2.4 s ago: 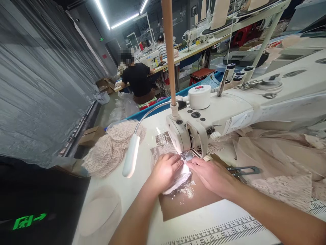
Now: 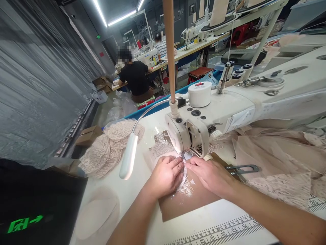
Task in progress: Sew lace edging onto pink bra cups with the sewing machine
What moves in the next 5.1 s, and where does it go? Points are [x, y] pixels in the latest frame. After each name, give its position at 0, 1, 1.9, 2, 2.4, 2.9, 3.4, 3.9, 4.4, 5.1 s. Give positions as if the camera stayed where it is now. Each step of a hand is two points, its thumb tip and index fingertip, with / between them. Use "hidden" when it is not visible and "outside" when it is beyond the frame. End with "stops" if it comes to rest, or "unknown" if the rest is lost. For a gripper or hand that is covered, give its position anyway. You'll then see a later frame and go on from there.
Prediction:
pink bra cup with lace: [164, 163] [166, 165] [162, 165] [162, 164] [163, 163] [161, 161] [154, 157] [152, 158] [147, 158] [147, 158]
pink bra cup with lace: [97, 217] [97, 217] [97, 217] [97, 217] [97, 217] [97, 217] [97, 217] [97, 217] [126, 223] [192, 194]
left hand: [184, 173]/[187, 164] [185, 172]/[183, 160] [185, 176]/[188, 168] [185, 175]/[187, 166] [185, 179]/[189, 172] [184, 174]/[188, 167] [172, 161]/[175, 154] [155, 165]/[148, 153] [114, 217]/[113, 217] [179, 174]/[182, 171]
right hand: [198, 169]/[187, 167] [200, 167]/[187, 163] [199, 170]/[190, 172] [199, 170]/[189, 170] [199, 167]/[187, 164] [199, 170]/[186, 165] [195, 166]/[186, 165] [195, 169]/[184, 167] [194, 168]/[186, 165] [196, 176]/[202, 187]

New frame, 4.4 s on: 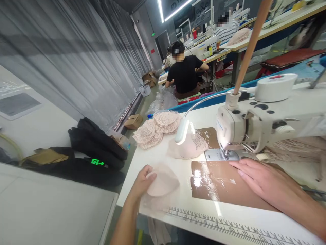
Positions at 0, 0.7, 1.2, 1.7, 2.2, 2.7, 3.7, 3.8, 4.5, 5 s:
pink bra cup with lace: [162, 183] [230, 190] [233, 192] [224, 187] [215, 181] [213, 177] [214, 178] [213, 178] [210, 170] [210, 165]
left hand: [157, 172]/[154, 174] [220, 166]/[224, 166] [231, 178]/[229, 162] [227, 174]/[230, 158] [227, 172]/[231, 167] [225, 171]/[230, 163] [228, 167]/[234, 161] [228, 167]/[233, 161] [224, 164]/[231, 159] [224, 171]/[229, 162]
right hand: [241, 170]/[230, 164] [242, 176]/[247, 188] [238, 170]/[231, 165] [239, 170]/[232, 166] [250, 169]/[235, 167] [247, 170]/[233, 169] [248, 170]/[233, 164] stops

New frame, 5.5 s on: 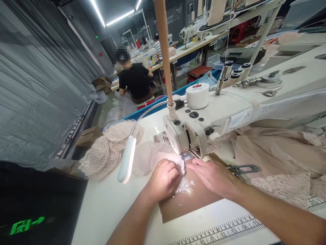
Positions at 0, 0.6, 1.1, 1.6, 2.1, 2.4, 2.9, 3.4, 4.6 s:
pink bra cup with lace: [169, 169] [170, 171] [170, 171] [169, 166] [169, 167] [169, 167] [168, 167] [169, 167] [163, 163]
left hand: [181, 175]/[181, 178] [182, 180]/[187, 169] [183, 180]/[186, 167] [177, 180]/[186, 174] [178, 181]/[188, 177] [182, 183]/[189, 180] [182, 183]/[189, 178] [176, 175]/[185, 165] [179, 168]/[183, 160]
right hand: [197, 167]/[189, 170] [201, 172]/[187, 168] [200, 170]/[186, 165] [203, 176]/[189, 178] [202, 180]/[194, 185] [202, 180]/[195, 185] [201, 181]/[196, 186] [201, 182]/[197, 186] [199, 167]/[186, 163]

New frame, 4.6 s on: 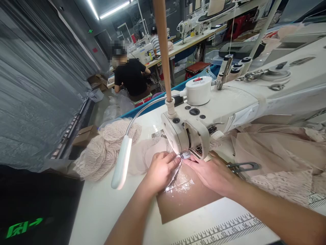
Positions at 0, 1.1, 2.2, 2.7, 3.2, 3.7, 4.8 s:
pink bra cup with lace: [162, 162] [171, 172] [170, 170] [167, 167] [166, 166] [166, 165] [153, 157]
left hand: [178, 167]/[182, 159] [182, 172]/[185, 165] [186, 175]/[188, 166] [183, 172]/[184, 161] [183, 171]/[184, 161] [181, 170]/[184, 164] [167, 163]/[171, 157]
right hand: [199, 166]/[185, 161] [196, 169]/[186, 170] [198, 170]/[193, 175] [199, 171]/[187, 168] [202, 175]/[193, 178] [198, 172]/[188, 173] [196, 171]/[184, 167]

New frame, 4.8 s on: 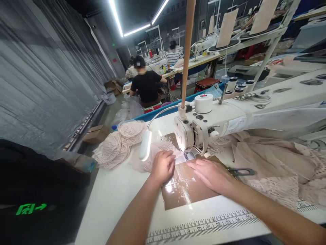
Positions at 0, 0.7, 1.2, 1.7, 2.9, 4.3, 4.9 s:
pink bra cup with lace: [161, 154] [175, 184] [178, 190] [182, 201] [189, 211] [200, 208] [198, 205]
dark thread snips: [241, 172] [222, 168] [217, 167] [196, 177] [193, 178] [212, 180] [210, 179]
left hand: [174, 160]/[177, 157] [172, 171]/[171, 155] [174, 171]/[173, 170] [179, 180]/[184, 178] [179, 189]/[180, 185] [182, 178]/[183, 171] [191, 180]/[187, 178]
right hand: [198, 169]/[188, 165] [230, 169]/[225, 173] [220, 172]/[207, 162] [190, 179]/[181, 170] [185, 179]/[186, 180] [205, 181]/[205, 187] [204, 180]/[205, 186]

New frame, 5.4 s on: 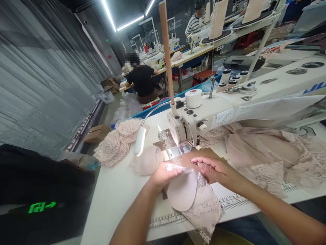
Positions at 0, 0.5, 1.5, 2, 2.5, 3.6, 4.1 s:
pink bra cup with lace: [147, 161] [147, 161] [147, 161] [147, 161] [147, 161] [156, 161] [166, 181]
pink bra cup with lace: [190, 193] [187, 197] [187, 196] [187, 197] [186, 197] hidden [216, 191]
dark thread snips: [199, 165] [193, 170] [193, 168] [194, 169] [191, 172] hidden [215, 176]
left hand: [183, 170]/[185, 170] [183, 174]/[187, 171] [185, 174]/[186, 171] [183, 173]/[187, 171] [183, 175]/[187, 172] [156, 157]/[156, 153] [167, 160]/[165, 164]
right hand: [199, 163]/[191, 163] [188, 171]/[184, 173] [185, 169]/[184, 168] [188, 169]/[185, 170] [185, 173]/[182, 174] unknown

